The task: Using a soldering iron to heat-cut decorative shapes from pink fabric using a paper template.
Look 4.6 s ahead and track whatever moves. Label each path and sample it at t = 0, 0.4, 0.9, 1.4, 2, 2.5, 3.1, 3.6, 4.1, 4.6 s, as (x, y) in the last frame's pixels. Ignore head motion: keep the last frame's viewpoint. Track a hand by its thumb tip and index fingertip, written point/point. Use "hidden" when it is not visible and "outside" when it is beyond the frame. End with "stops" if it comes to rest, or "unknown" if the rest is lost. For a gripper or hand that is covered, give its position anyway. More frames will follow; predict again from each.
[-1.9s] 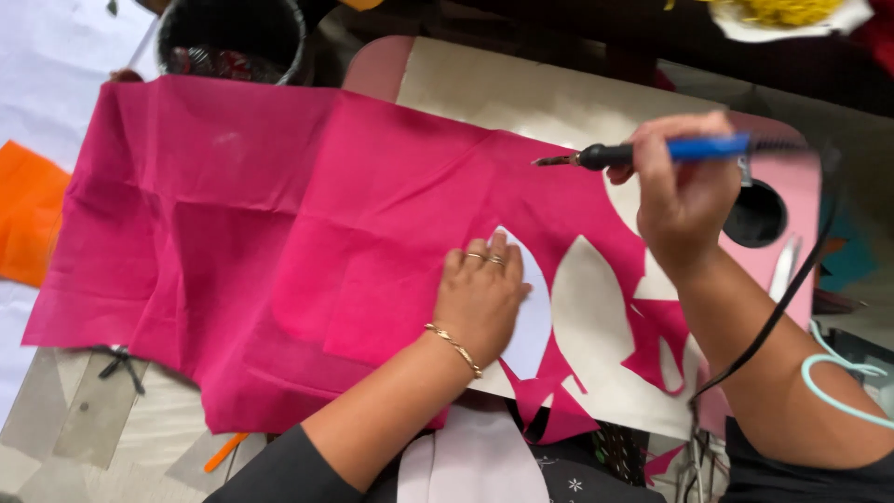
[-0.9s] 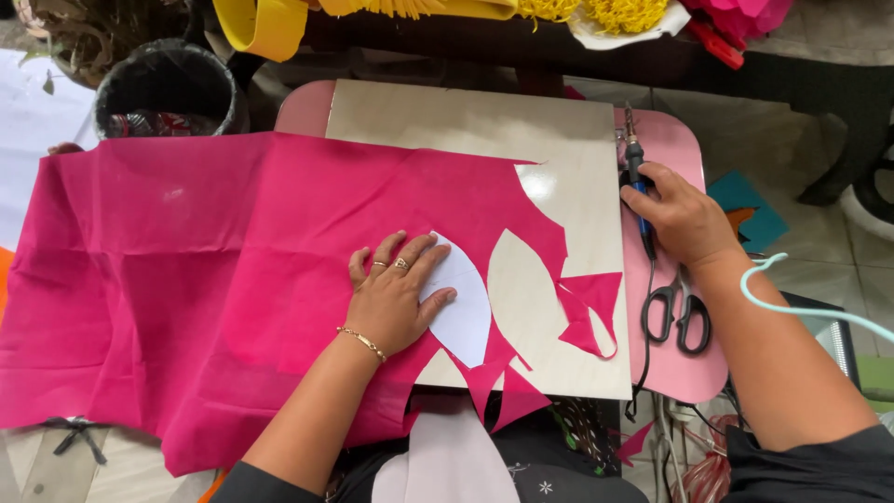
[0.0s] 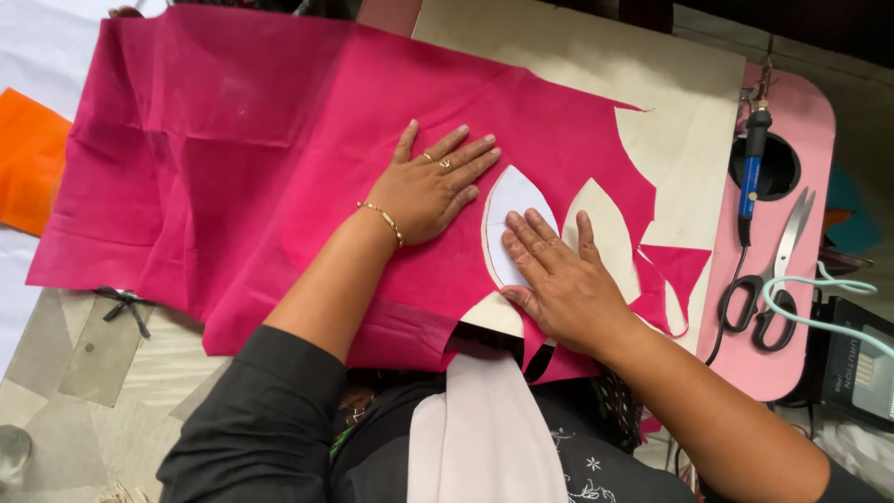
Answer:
white petal-shaped paper template: (515, 221) (518, 223) (518, 232) (522, 244) (525, 245) (562, 187) (580, 205) (539, 191) (551, 187) (534, 189)
large pink fabric sheet: (328, 189) (327, 183) (328, 189) (332, 184) (327, 196) (325, 197) (311, 197) stops
pink fabric petal: hidden hidden hidden hidden hidden hidden hidden (598, 198) (602, 182) (584, 166)
left hand: (476, 190)/(498, 155) (472, 181)/(499, 147) (518, 176)/(529, 163) (516, 193)/(532, 153) (469, 242)/(464, 188) (486, 255)/(471, 193) (558, 218)/(551, 176) (530, 171)/(550, 137) (551, 149)/(548, 93) (583, 193)/(501, 89)
right hand: (499, 293)/(503, 233) (500, 305)/(501, 238) (502, 309)/(501, 241) (528, 277)/(512, 246) (513, 269)/(523, 166) (567, 186)/(594, 133) (591, 194)/(619, 126) (549, 218)/(576, 175) (577, 237)/(574, 192) (572, 195)/(584, 177)

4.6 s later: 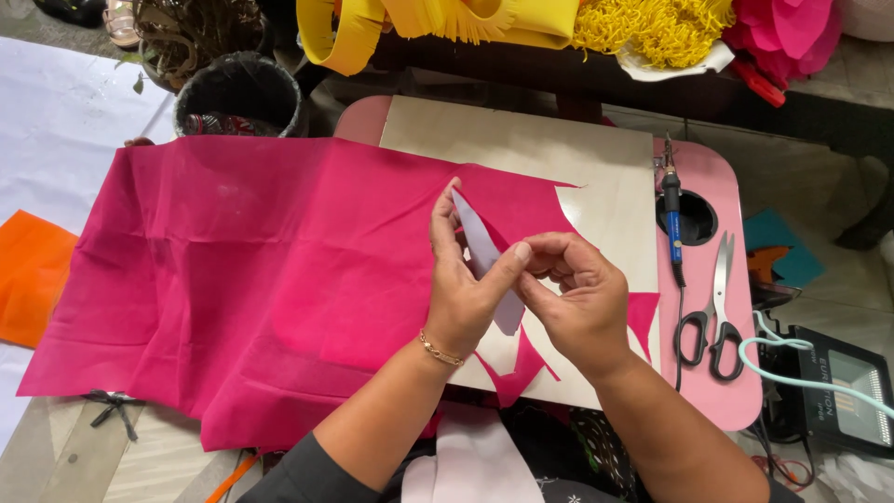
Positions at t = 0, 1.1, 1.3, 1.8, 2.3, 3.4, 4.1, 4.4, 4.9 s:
white petal-shaped paper template: (486, 258) (396, 278) (401, 292) (396, 296) (409, 288) (617, 260) (508, 209) (504, 223) (503, 226)
pink fabric petal: (500, 240) (591, 154) (725, 44) outside outside hidden hidden hidden hidden
left hand: (520, 258)/(448, 185) (385, 250)/(389, 189) (401, 269)/(392, 218) (384, 275)/(383, 236) (389, 260)/(386, 218) (434, 326)/(426, 286) (477, 264)/(466, 224) (479, 263)/(477, 212) (478, 264)/(476, 220)
right hand: (512, 260)/(520, 245) (639, 139)/(628, 143) (745, 71)/(757, 35) outside (619, 140)/(623, 111) (638, 287)/(660, 264) (530, 213)/(533, 188) (527, 227)/(525, 205) (548, 220)/(544, 203)

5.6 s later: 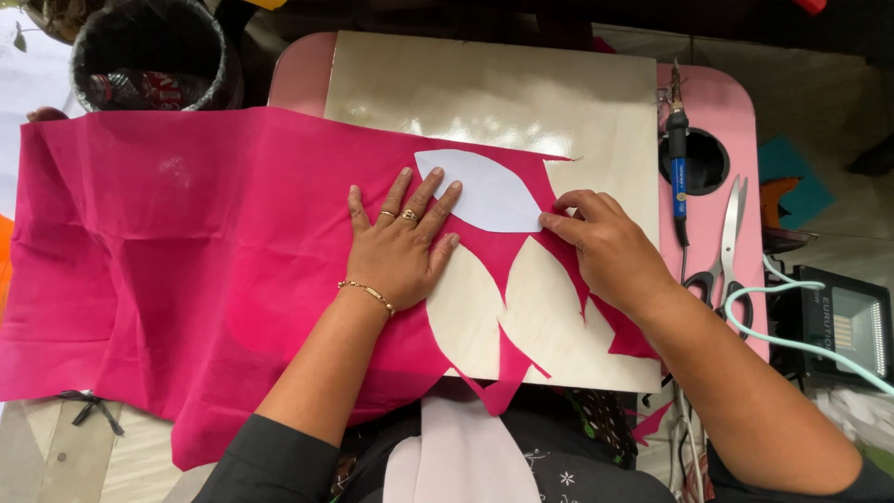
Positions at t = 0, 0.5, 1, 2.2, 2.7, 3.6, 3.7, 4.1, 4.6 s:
blue and black soldering iron: (677, 154) (677, 154) (677, 154) (677, 154) (677, 154) (689, 152) (709, 159) (716, 208) (570, 186)
white petal-shaped paper template: (481, 191) (486, 190) (485, 190) (490, 189) (490, 190) (488, 194) (488, 197) (486, 224) (475, 257)
left hand: (453, 239)/(457, 188) (455, 238)/(468, 197) (456, 237)/(473, 197) (499, 218)/(476, 176) (499, 218)/(478, 172) (496, 220)/(475, 174) (495, 223)/(475, 176) (491, 252)/(474, 202) (483, 287)/(467, 239)
right hand: (571, 225)/(547, 223) (566, 234)/(562, 217) (575, 233)/(544, 220) (578, 235)/(546, 225) (670, 173)/(660, 152) (700, 170)/(678, 148) (717, 159)/(697, 147) (683, 196)/(714, 204) (532, 189)/(541, 176)

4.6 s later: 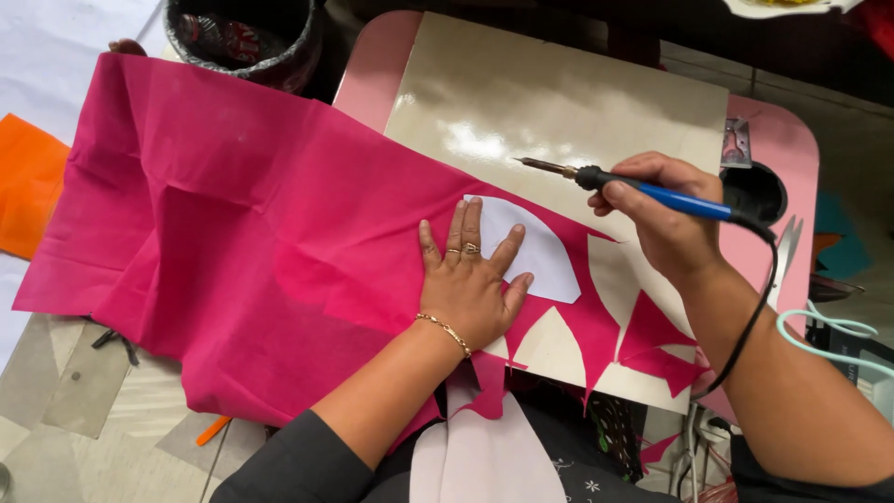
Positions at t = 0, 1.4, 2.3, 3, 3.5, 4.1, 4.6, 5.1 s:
blue and black soldering iron: (643, 190) (563, 152) (565, 149) (565, 149) (557, 147) (577, 150) (582, 152) (587, 154)
right hand: (605, 187)/(614, 177) (548, 183)/(547, 172) (551, 184)/(553, 171) (552, 185)/(551, 171) (544, 185)/(545, 172) (565, 187)/(566, 172) (567, 191)/(566, 173) (570, 192)/(569, 174)

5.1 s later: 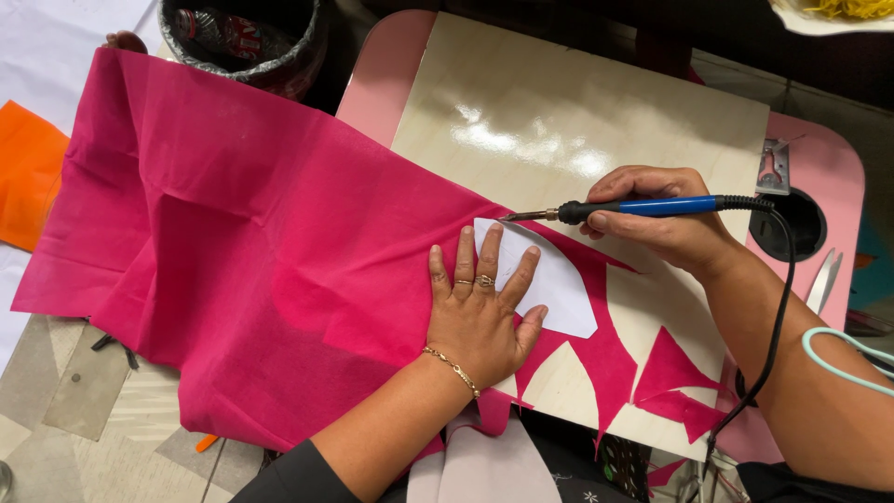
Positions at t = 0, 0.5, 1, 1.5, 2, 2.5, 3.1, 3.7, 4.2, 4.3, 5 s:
blue and black soldering iron: (622, 208) (631, 216) (637, 224) (640, 238) (643, 243) (649, 256) (654, 276) (659, 292) (664, 299) (664, 299) (667, 307)
right hand: (593, 224)/(591, 203) (597, 231)/(599, 214) (608, 236)/(609, 214) (611, 247)/(611, 227) (615, 254)/(614, 232) (620, 271)/(619, 245) (621, 286)/(626, 263) (623, 297)/(629, 278) (631, 302)/(634, 284) (631, 302)/(634, 284) (635, 310)/(639, 293)

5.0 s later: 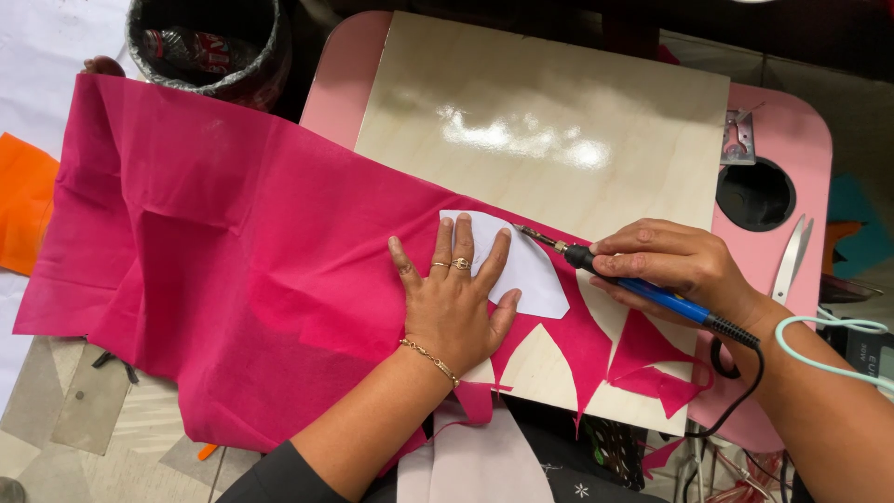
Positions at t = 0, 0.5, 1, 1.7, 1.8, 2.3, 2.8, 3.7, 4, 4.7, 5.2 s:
blue and black soldering iron: (622, 281) (626, 283) (628, 278) (636, 283) (636, 283) (641, 291) (646, 297) (653, 310) (656, 316) (654, 330) (650, 341)
left hand: (516, 295)/(505, 231) (516, 295)/(504, 230) (517, 285)/(502, 222) (517, 286)/(506, 224) (518, 287)/(514, 226) (517, 286)/(514, 227) (519, 284)/(517, 231) (514, 287)/(530, 243) (515, 291)/(540, 250) stops
right hand: (593, 286)/(594, 268) (596, 287)/(599, 271) (599, 284)/(601, 265) (608, 288)/(610, 270) (609, 288)/(612, 269) (614, 295)/(617, 277) (621, 301)/(621, 284) (630, 312)/(628, 295) (630, 316)/(631, 299) (624, 325)/(632, 310) (622, 334)/(629, 318)

